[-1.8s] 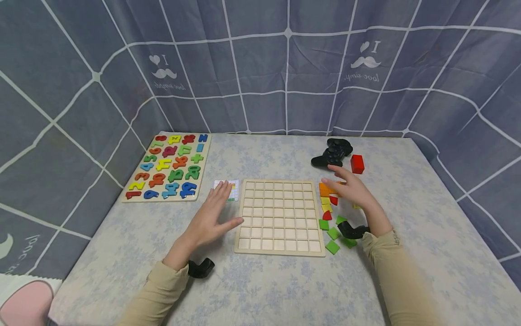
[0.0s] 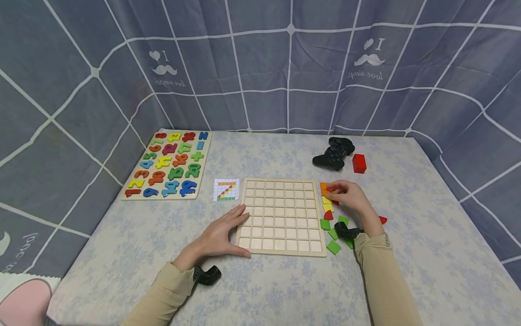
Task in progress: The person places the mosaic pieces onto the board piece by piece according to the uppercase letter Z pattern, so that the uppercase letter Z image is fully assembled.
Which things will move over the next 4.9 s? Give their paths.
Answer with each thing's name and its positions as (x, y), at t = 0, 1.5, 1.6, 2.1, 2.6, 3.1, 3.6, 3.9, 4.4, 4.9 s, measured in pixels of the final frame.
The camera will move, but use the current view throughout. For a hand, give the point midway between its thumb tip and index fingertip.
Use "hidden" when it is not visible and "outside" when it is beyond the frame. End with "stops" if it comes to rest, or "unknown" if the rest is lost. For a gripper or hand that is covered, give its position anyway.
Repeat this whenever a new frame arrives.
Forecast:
orange square tile: (326, 193) (324, 192) (319, 189) (272, 188) (260, 193) stops
right hand: (325, 191) (323, 192) (318, 189) (271, 184) (257, 188) (287, 173) (314, 172) (319, 175) (321, 178) (321, 180)

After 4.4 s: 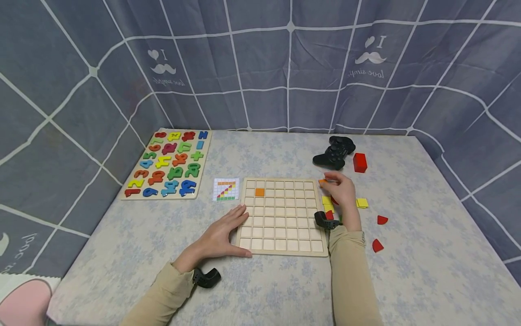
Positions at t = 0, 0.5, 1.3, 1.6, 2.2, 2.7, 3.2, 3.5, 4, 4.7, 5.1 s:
orange square tile: (322, 183) (323, 183) (326, 183) (325, 182) (278, 183) (270, 193) stops
right hand: (321, 178) (321, 179) (320, 182) (319, 182) (277, 180) (267, 189) (288, 179) (304, 177) (328, 176) (340, 187) (341, 190)

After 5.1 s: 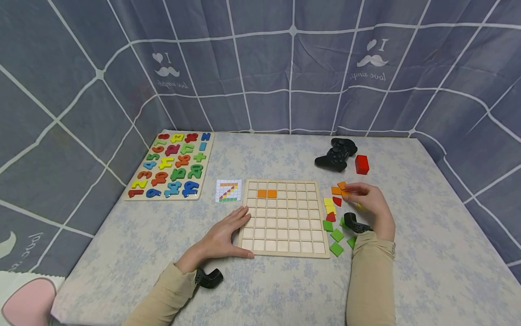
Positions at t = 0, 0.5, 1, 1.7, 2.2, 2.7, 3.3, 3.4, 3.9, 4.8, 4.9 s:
orange square tile: (346, 194) (346, 194) (349, 194) (306, 184) (282, 194) stops
right hand: (343, 192) (345, 193) (346, 194) (306, 180) (281, 190) (287, 184) (311, 172) (314, 172) (330, 172) (344, 179) (345, 179)

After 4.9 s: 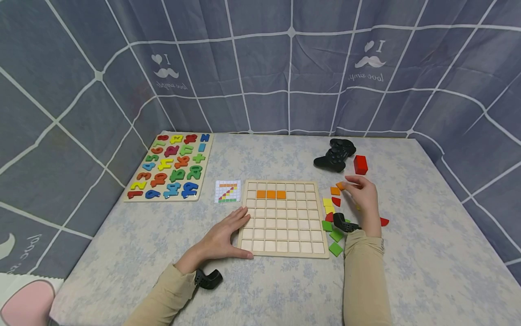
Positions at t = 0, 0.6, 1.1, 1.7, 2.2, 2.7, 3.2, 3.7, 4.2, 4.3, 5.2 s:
orange square tile: (341, 186) (342, 186) (343, 186) (336, 180) (299, 188) (291, 195) stops
right hand: (343, 180) (341, 184) (342, 185) (337, 177) (298, 183) (289, 192) (304, 182) (319, 179) (329, 181) (330, 181) (336, 189)

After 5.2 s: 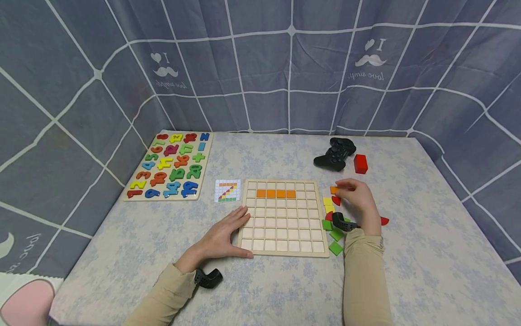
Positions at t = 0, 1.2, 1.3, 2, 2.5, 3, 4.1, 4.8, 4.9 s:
orange square tile: (335, 190) (330, 185) (326, 184) (301, 194) stops
right hand: (336, 188) (331, 184) (327, 181) (300, 191) (305, 187) (315, 186) (324, 198) stops

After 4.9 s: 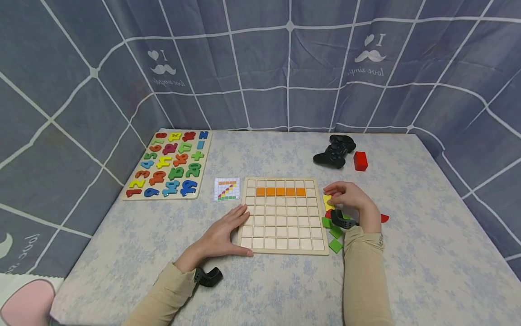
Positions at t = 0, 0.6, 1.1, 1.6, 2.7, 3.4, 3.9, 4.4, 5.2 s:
yellow square tile: (327, 198) (328, 199) (327, 199) (327, 195) (301, 201) stops
right hand: (325, 198) (324, 198) (323, 199) (325, 197) (301, 198) (322, 187) (328, 187) (331, 190) (331, 196)

